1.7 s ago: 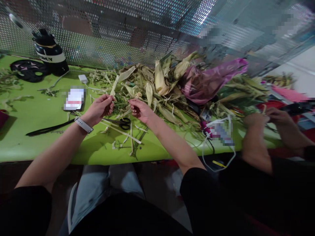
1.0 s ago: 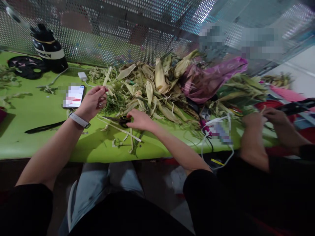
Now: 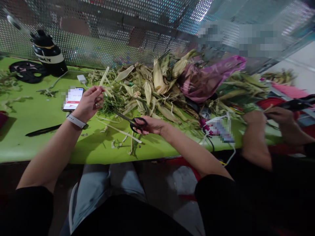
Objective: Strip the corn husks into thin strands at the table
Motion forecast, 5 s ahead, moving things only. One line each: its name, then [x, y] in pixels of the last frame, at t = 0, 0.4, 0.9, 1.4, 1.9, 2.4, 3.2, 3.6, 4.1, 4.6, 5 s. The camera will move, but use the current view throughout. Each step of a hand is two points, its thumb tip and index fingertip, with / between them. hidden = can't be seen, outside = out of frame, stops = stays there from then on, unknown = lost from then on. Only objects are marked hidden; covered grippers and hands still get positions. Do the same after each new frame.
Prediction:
black-handled scissors: [133, 123] [129, 114] [128, 118] [132, 121] stops
pale corn husk strip: [103, 79] [104, 79] [107, 80] [117, 86] [120, 92] [122, 94] [125, 104] [125, 105] [126, 113] [126, 105] [129, 97]
left hand: [104, 88]/[101, 92] [104, 86]/[101, 92] [106, 90]/[103, 94] [114, 97]/[111, 101] [119, 102]/[114, 105] [121, 104]/[117, 107] [121, 111]/[120, 112] [122, 112]/[120, 114] [128, 123]/[126, 126] [121, 107]/[122, 108] [119, 106]/[120, 105]
right hand: [133, 120]/[135, 128] [129, 108]/[130, 122] [128, 124]/[132, 119] [124, 113]/[122, 109] [120, 113]/[123, 114] [125, 107]/[125, 112] [127, 110]/[129, 114] [127, 108]/[130, 111] [127, 105]/[129, 105] [126, 109]/[123, 110] [118, 109]/[118, 101]

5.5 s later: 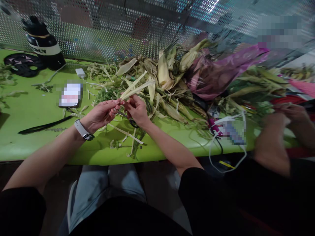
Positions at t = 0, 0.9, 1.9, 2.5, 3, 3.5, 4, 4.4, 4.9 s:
pale corn husk strip: [132, 90] [124, 96] [120, 105] [126, 114] [125, 102] [128, 100] [125, 97] stops
left hand: [118, 104]/[120, 102] [118, 102]/[116, 104] [122, 110]/[122, 113] [128, 122]/[126, 125] [119, 103]/[120, 103] [119, 105]/[119, 103] [119, 103]/[117, 105] [121, 103]/[119, 106] [120, 106]/[120, 108]
right hand: [122, 101]/[121, 94] [120, 108]/[124, 114] [120, 108]/[119, 109] [120, 109]/[122, 109] [123, 115]/[123, 115] [118, 108]/[117, 110] [123, 108]/[124, 112] [122, 104]/[120, 109] [126, 102]/[125, 105]

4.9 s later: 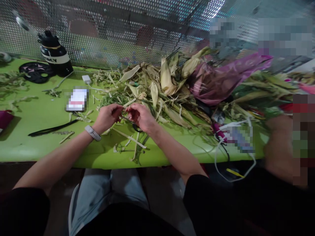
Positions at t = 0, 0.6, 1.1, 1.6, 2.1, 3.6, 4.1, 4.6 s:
pale corn husk strip: [128, 104] [127, 109] [128, 106] [130, 107] [131, 115] [129, 102] [133, 103] [126, 105]
left hand: [124, 111]/[124, 112] [126, 113]/[124, 116] [125, 112]/[124, 114] [122, 112]/[122, 113] [130, 123]/[133, 124] [121, 108]/[121, 108] [122, 109]/[122, 109] [125, 109]/[122, 112]
right hand: [130, 107]/[129, 110] [131, 104]/[133, 110] [127, 112]/[130, 111] [124, 120]/[127, 123] [128, 104]/[131, 110] [124, 112]/[124, 108] [124, 111]/[123, 112] [123, 114]/[123, 117]

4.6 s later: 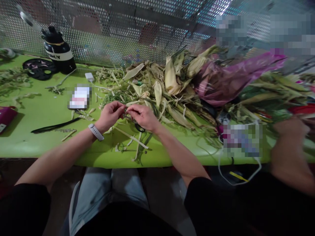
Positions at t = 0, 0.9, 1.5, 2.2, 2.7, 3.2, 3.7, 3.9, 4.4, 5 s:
pale corn husk strip: [130, 104] [130, 108] [127, 113] [130, 112] [129, 113] [129, 113] [126, 117] [124, 118] [118, 118] [121, 129]
left hand: [129, 108]/[125, 111] [125, 112]/[131, 110] [128, 112]/[128, 111] [129, 118]/[130, 111] [128, 118]/[133, 112] [128, 117]/[132, 113] [128, 112]/[127, 110] [129, 112]/[128, 110] [126, 109]/[125, 109] [131, 122]/[128, 124]
right hand: [127, 113]/[126, 116] [136, 101]/[135, 104] [135, 101]/[135, 105] [132, 104]/[132, 107] [131, 105]/[132, 108] [131, 105]/[132, 108] [131, 105]/[132, 108] [132, 103]/[132, 106] [131, 106]/[134, 108] [127, 113]/[132, 115]

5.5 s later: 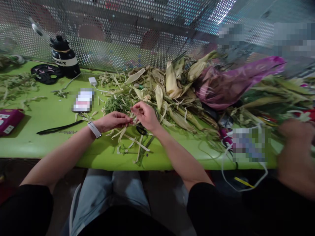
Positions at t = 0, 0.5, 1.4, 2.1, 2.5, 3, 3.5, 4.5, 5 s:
pale corn husk strip: [123, 130] [124, 129] [127, 132] [131, 126] [130, 119] stops
left hand: [132, 121]/[131, 124] [130, 119]/[129, 121] [129, 123]/[129, 121] [130, 123]/[131, 118] [130, 119]/[128, 116] [131, 116]/[130, 114] stops
right hand: [131, 110]/[135, 113] [130, 117]/[135, 121] [133, 130]/[137, 130] [135, 126]/[126, 110] [136, 124]/[127, 111] [133, 116]/[130, 115] [133, 116]/[131, 116] [133, 117]/[131, 115] [134, 114]/[133, 113]

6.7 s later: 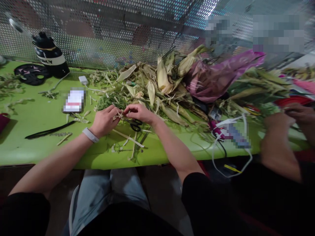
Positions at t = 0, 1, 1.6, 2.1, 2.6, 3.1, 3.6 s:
pale corn husk strip: [120, 116] [121, 116] [124, 110] [121, 119] [124, 118] [128, 120] [124, 126]
left hand: [120, 116]/[120, 114] [119, 117]/[121, 116] [120, 109]/[118, 115] [121, 111]/[115, 116] [122, 114]/[120, 118] [125, 117]/[125, 118] [125, 119]/[122, 119]
right hand: [125, 117]/[124, 116] [127, 113]/[127, 114] [134, 104]/[135, 107] [130, 108]/[132, 111] [129, 115]/[131, 118] [127, 111]/[129, 113] [128, 120]/[126, 119]

